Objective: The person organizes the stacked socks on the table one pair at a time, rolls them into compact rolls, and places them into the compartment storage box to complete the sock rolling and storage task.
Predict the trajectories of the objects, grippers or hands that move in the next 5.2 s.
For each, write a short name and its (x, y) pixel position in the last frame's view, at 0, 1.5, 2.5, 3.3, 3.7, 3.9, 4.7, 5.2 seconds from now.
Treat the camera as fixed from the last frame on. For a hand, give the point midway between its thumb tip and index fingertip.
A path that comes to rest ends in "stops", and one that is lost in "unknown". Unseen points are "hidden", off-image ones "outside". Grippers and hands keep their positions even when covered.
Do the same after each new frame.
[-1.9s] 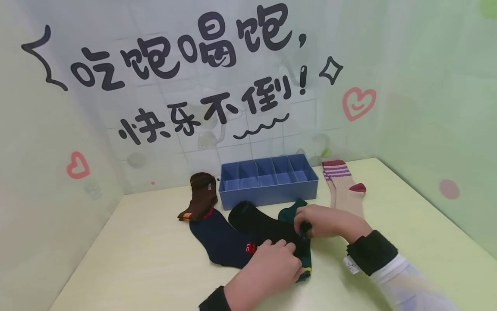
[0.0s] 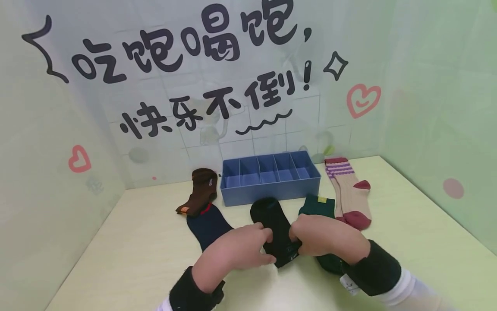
left hand: (266, 251) (266, 266) (268, 268) (263, 270) (265, 269) (262, 268) (267, 264) (265, 261)
right hand: (296, 248) (286, 265) (289, 267) (284, 266) (279, 272) (278, 273) (286, 262) (287, 260)

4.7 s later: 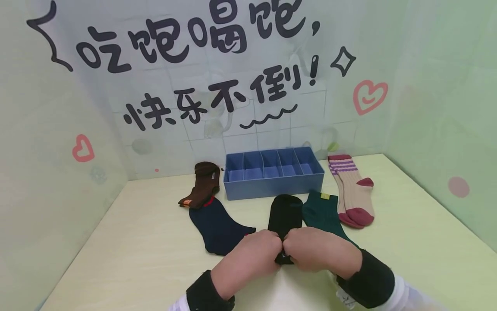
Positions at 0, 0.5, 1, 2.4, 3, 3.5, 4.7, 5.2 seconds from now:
left hand: (270, 258) (268, 255) (270, 251) (269, 254) (269, 252) (268, 252) (272, 248) (270, 252)
right hand: (289, 256) (290, 254) (287, 249) (287, 250) (285, 247) stops

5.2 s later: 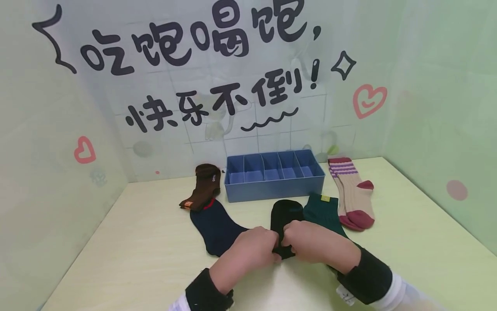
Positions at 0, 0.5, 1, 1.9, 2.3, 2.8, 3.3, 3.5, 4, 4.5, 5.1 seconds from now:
left hand: (271, 254) (271, 248) (269, 247) (273, 248) (275, 250) (274, 246) (272, 240) stops

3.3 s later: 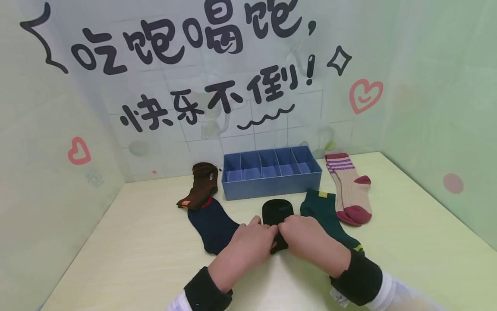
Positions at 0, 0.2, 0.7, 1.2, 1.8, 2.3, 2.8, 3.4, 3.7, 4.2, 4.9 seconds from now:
black pair of socks: (277, 219) (277, 220) (278, 217) (278, 218) (276, 217) (277, 220) (276, 222) (276, 222) (276, 228) (277, 238) (276, 241)
left hand: (269, 238) (269, 239) (269, 235) (269, 237) (268, 236) (268, 241) (268, 239) (269, 237) (268, 240) (267, 249) (268, 250)
right hand: (284, 236) (285, 243) (280, 240) (284, 237) (280, 237) (279, 237) (280, 235) (281, 235) (283, 242) (282, 252) (283, 250)

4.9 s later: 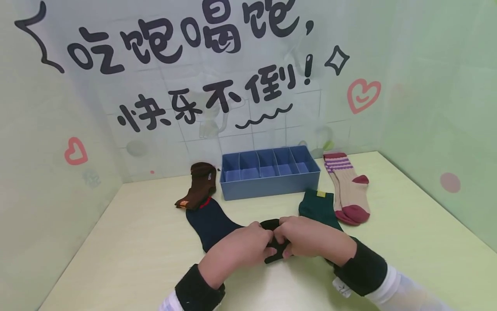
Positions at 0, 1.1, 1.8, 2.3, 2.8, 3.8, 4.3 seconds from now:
black pair of socks: (274, 240) (273, 233) (275, 239) (275, 228) (275, 241) (287, 253) (286, 252)

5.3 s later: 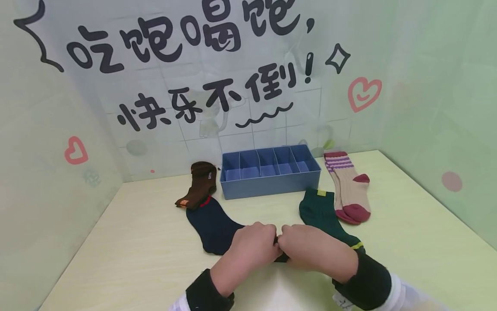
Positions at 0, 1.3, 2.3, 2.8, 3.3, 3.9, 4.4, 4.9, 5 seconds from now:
black pair of socks: (280, 252) (300, 162) stops
navy socks with red accents: (215, 227) (215, 227) (212, 227) (248, 230) (266, 229) (273, 231) (273, 226) stops
left hand: (269, 244) (243, 238) (245, 242) (267, 265) (263, 272) (263, 270) (261, 259) (260, 252) (260, 252)
right hand: (282, 253) (297, 164) unknown

